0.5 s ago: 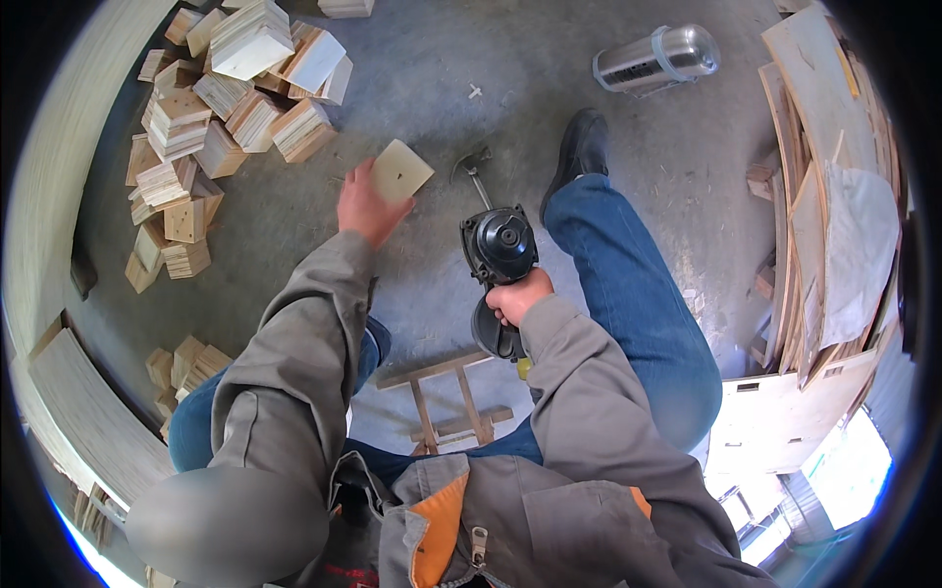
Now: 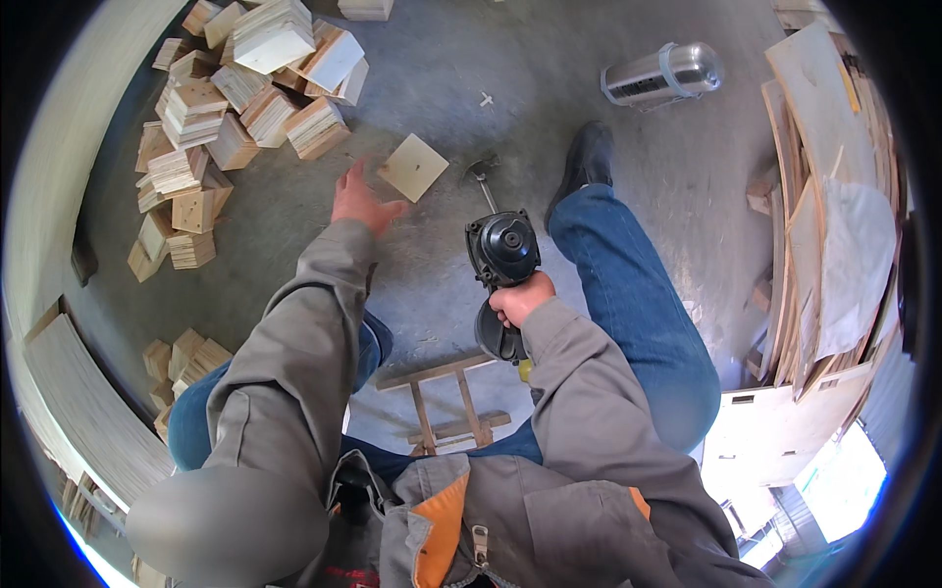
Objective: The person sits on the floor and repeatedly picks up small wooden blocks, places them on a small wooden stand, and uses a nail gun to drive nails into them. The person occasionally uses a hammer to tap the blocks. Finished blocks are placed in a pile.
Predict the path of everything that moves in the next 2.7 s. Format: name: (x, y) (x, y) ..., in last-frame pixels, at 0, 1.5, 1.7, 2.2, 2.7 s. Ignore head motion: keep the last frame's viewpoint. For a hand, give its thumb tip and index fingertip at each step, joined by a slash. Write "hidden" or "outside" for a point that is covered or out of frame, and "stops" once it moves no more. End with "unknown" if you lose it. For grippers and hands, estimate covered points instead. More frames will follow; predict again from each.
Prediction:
black and yellow nail gun: (503, 270) (482, 210) (504, 255) (494, 266) (497, 277)
left hand: (398, 202)/(359, 160) (119, 215)/(87, 159) (128, 206)/(97, 152) (153, 189)/(125, 134) (110, 224)/(88, 177)
right hand: (492, 300)/(495, 300) (466, 238)/(467, 229) (493, 282)/(496, 278) (485, 290)/(489, 292) (496, 283)/(492, 275)

